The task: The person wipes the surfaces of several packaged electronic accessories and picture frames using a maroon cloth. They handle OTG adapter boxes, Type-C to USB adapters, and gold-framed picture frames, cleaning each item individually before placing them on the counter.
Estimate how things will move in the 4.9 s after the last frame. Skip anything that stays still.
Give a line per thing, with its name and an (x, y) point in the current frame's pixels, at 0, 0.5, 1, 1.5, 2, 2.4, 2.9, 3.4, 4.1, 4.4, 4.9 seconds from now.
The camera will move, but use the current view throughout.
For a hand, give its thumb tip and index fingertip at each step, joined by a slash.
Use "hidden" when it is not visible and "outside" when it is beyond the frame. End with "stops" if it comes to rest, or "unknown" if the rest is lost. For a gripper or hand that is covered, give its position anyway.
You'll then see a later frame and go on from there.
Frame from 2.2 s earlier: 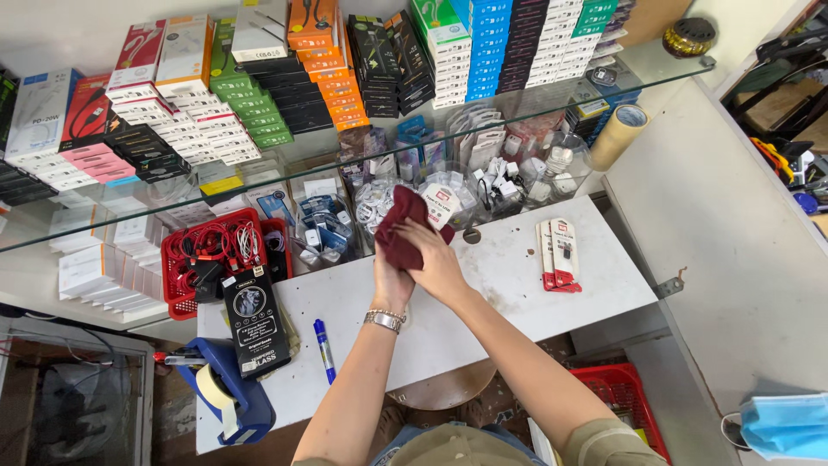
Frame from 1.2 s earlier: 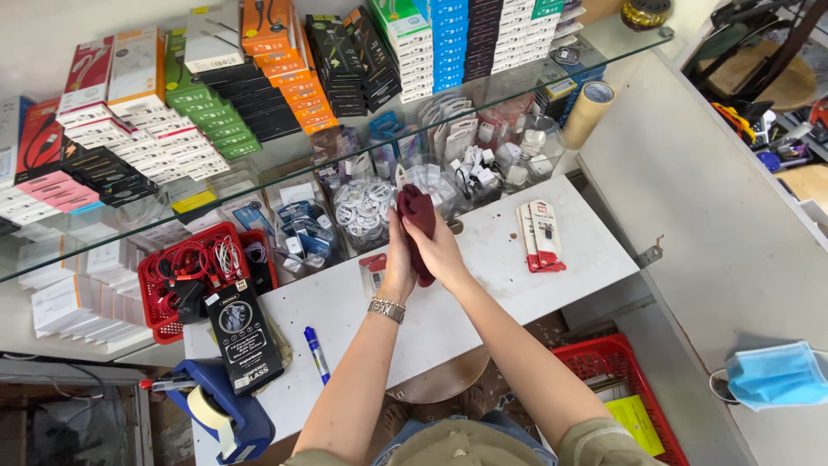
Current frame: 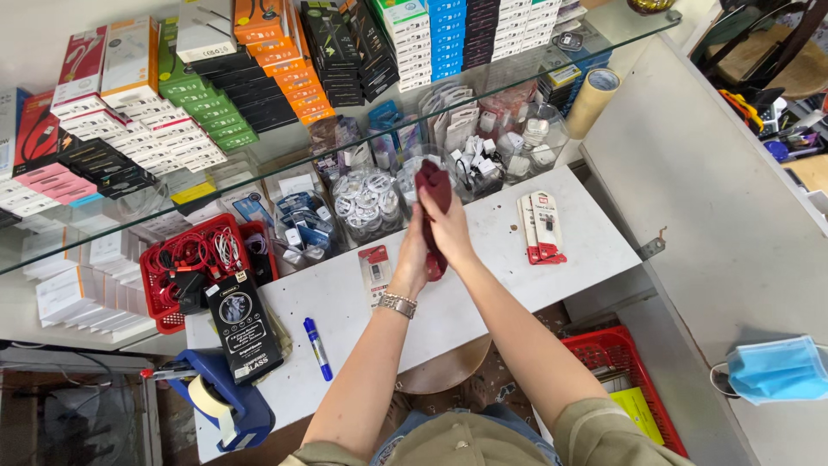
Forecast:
maroon cloth: (433, 207) (446, 277) (433, 275) (433, 275) (442, 280) (434, 272) (424, 280) (401, 242) (433, 224) (419, 208) (416, 196)
white and red Type-C adapter pack: (420, 220) (405, 220) (516, 224) (544, 228) (557, 227) stops
white and red Type-C adapter pack: (376, 274) (376, 274) (376, 274) (376, 274) (382, 267) (376, 270) (383, 271) (373, 220) (394, 243) (404, 247) (405, 242)
left hand: (413, 206)/(433, 204) (386, 208)/(397, 208) (496, 232)/(493, 223) (532, 240)/(530, 234) (403, 242)/(392, 233) (385, 273)/(351, 275) (386, 269)/(377, 276) (370, 229)/(395, 220) (374, 226)/(402, 224) (405, 228)/(398, 218) (402, 227)/(395, 212)
right hand: (421, 192)/(430, 180) (436, 275)/(446, 253) (540, 236)/(537, 220) (549, 245)/(558, 228) (440, 274)/(439, 239) (435, 287)/(430, 257) (416, 278)/(422, 255) (397, 249)/(404, 225) (425, 218)/(431, 204) (409, 206)/(420, 199) (409, 209)/(422, 198)

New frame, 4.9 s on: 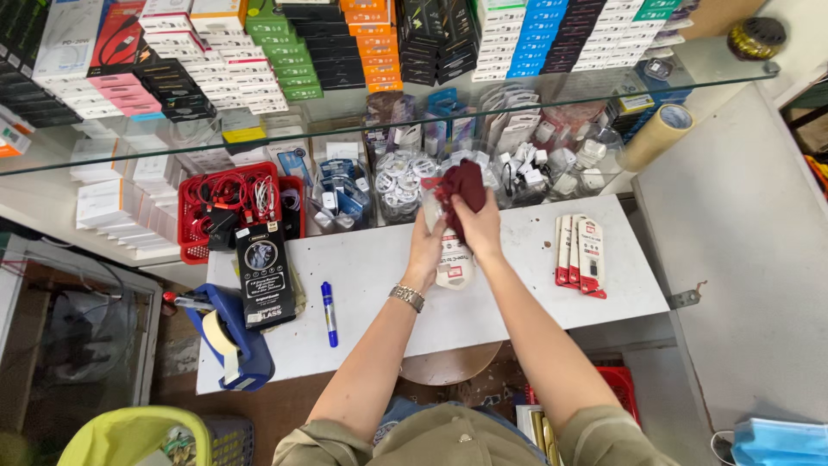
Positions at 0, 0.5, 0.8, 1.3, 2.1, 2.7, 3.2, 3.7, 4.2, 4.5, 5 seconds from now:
maroon cloth: (463, 192) (525, 184) (499, 218) (508, 216) (516, 207) (548, 214) (520, 228) (496, 205) (545, 190) (533, 182) (470, 233)
white and red Type-C adapter pack: (446, 236) (468, 248) (453, 244) (448, 203) (467, 208) (465, 207) (468, 201) (481, 244) (496, 247) (488, 243) (457, 178)
left hand: (444, 219)/(440, 203) (473, 237)/(477, 223) (461, 218)/(470, 217) (474, 220)/(475, 216) (484, 227)/(490, 223) (483, 226)/(488, 221) (470, 213)/(462, 206) (476, 217)/(498, 224) (487, 228)/(510, 247) (477, 229)/(499, 241) (447, 173)/(456, 164)
right hand: (455, 203)/(470, 195) (524, 173)/(535, 170) (494, 214)/(505, 190) (497, 211)/(520, 205) (520, 216)/(545, 200) (536, 217)/(546, 210) (506, 231)/(516, 216) (499, 226)/(516, 200) (538, 191)/(547, 185) (534, 187)/(547, 179) (464, 245)/(474, 222)

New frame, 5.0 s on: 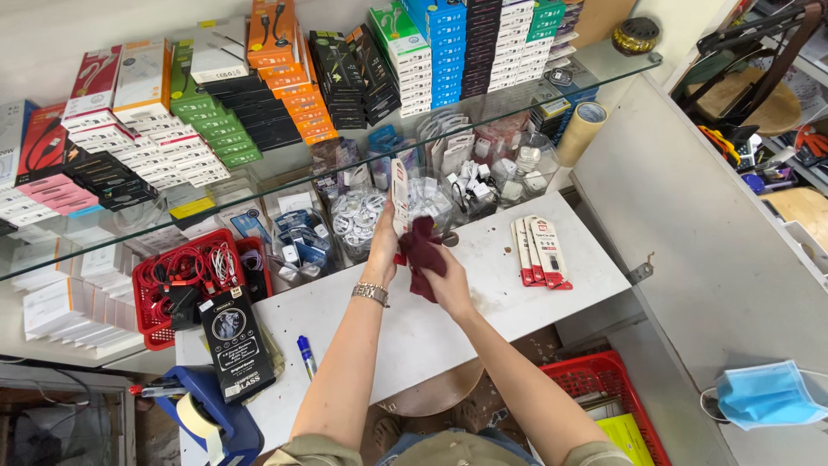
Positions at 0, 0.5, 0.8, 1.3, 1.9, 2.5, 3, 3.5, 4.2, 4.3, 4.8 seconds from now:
maroon cloth: (424, 255) (459, 235) (439, 197) (453, 198) (433, 250) (451, 214) (448, 183) (441, 199) (452, 202) (449, 201) (432, 260)
white and red Type-C adapter pack: (400, 207) (422, 229) (427, 239) (427, 238) (385, 224) (398, 224) (447, 250) (437, 250) (426, 229) (421, 227) (340, 205)
left hand: (387, 204)/(396, 194) (392, 214)/(411, 210) (407, 213)/(416, 205) (410, 221)/(422, 216) (363, 215)/(378, 207) (376, 216)/(390, 210) (430, 221)/(443, 220) (430, 218)/(436, 222) (420, 216)/(406, 211) (417, 214)/(403, 210) (337, 201)/(327, 199)
right hand: (420, 268)/(425, 244) (442, 244)/(442, 231) (422, 209)/(435, 187) (442, 201)/(455, 190) (435, 247)/(442, 220) (449, 223)/(459, 204) (443, 193)/(458, 177) (440, 211)/(458, 186) (458, 201)/(434, 202) (453, 205)/(431, 205) (440, 245)/(433, 238)

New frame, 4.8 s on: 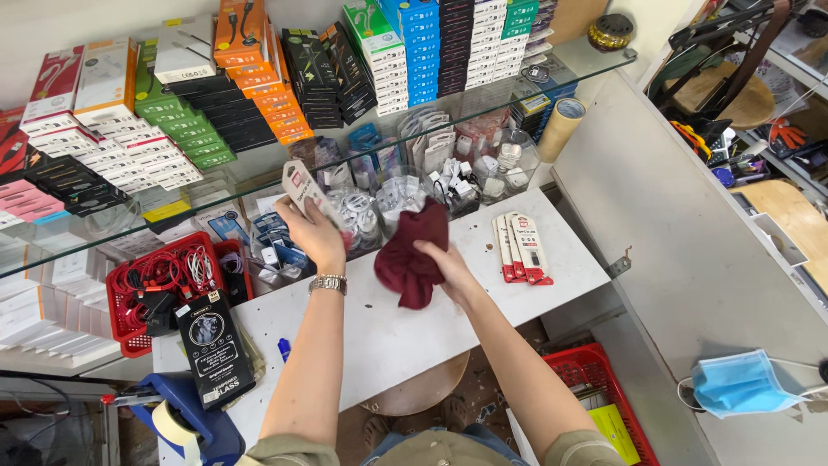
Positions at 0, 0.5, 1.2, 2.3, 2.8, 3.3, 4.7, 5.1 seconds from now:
maroon cloth: (411, 256) (424, 214) (413, 276) stops
white and red Type-C adapter pack: (314, 205) (398, 237) (487, 248) (513, 244) stops
yellow and white flat package: (612, 431) (612, 431) (612, 431) (612, 431) (612, 431) (612, 431) (607, 443) (610, 454)
gold-framed white picture frame: hidden (587, 410) (587, 410) (587, 410) (587, 410) (587, 410) (580, 432) (580, 440)
left hand: (310, 200)/(301, 199) (387, 224)/(387, 216) (477, 240)/(470, 235) (556, 289)/(559, 288) (582, 404)/(572, 395) (566, 412)/(535, 383) (553, 424)/(545, 407) (556, 430)/(542, 399)
right hand: (417, 241)/(411, 235) (423, 221)/(433, 210) (507, 260)/(507, 246) (570, 290)/(577, 285) (605, 437)/(606, 436) outside outside outside

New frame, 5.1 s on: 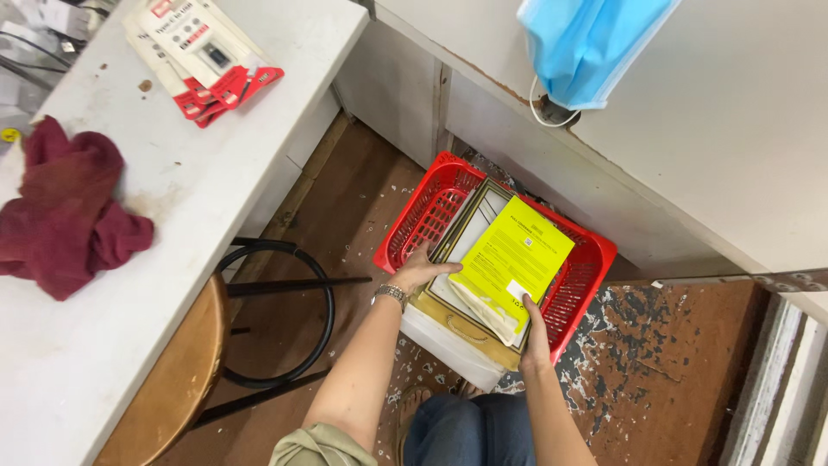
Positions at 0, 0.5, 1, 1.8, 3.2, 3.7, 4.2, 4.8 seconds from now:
maroon cloth: (67, 210) (67, 210) (67, 210) (67, 210) outside outside outside (151, 140)
yellow and white flat package: (510, 268) (521, 375) outside outside outside outside outside outside
gold-framed white picture frame: (479, 268) (441, 452) outside outside outside stops
stack of gold-framed picture frames: (470, 298) (450, 398) outside outside outside stops
left hand: (458, 271)/(433, 244) (413, 375)/(366, 318) outside outside outside outside outside outside
right hand: (526, 297)/(511, 293) (558, 358)/(522, 342) (183, 352)/(210, 332) outside outside outside outside outside/(0, 42)

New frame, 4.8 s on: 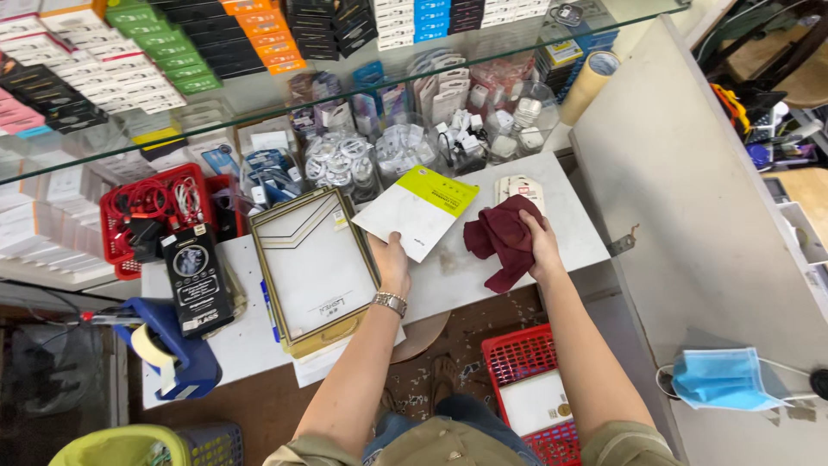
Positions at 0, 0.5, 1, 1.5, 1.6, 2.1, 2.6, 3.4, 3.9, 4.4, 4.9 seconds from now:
maroon cloth: (505, 239) (480, 224) (349, 247) (335, 259) (346, 242) (316, 221) (357, 198) (383, 214) (398, 253) (344, 234) (340, 217)
yellow and white flat package: (417, 211) (463, 218) stops
gold-framed white picture frame: (314, 269) (314, 269) (323, 253) (326, 257) (332, 261) (338, 264) (330, 249) (329, 260) (292, 246) (314, 253) (331, 264)
left hand: (398, 234)/(382, 223) (404, 232)/(409, 225) (291, 272)/(283, 271) (291, 254)/(318, 250) (315, 262)/(319, 253) (320, 264)/(327, 254) (311, 260)/(313, 244) (294, 270)/(298, 263) (267, 259)/(269, 253) (292, 249)/(302, 245) (291, 258)/(301, 251)
right hand: (525, 212)/(524, 209) (491, 200)/(495, 197) (345, 268)/(339, 236) (315, 279)/(314, 250) (324, 254)/(325, 229) (291, 234)/(292, 209) (347, 206)/(358, 188) (363, 196)/(380, 181) (383, 247)/(388, 222) (344, 220)/(349, 178) (335, 184)/(341, 163)

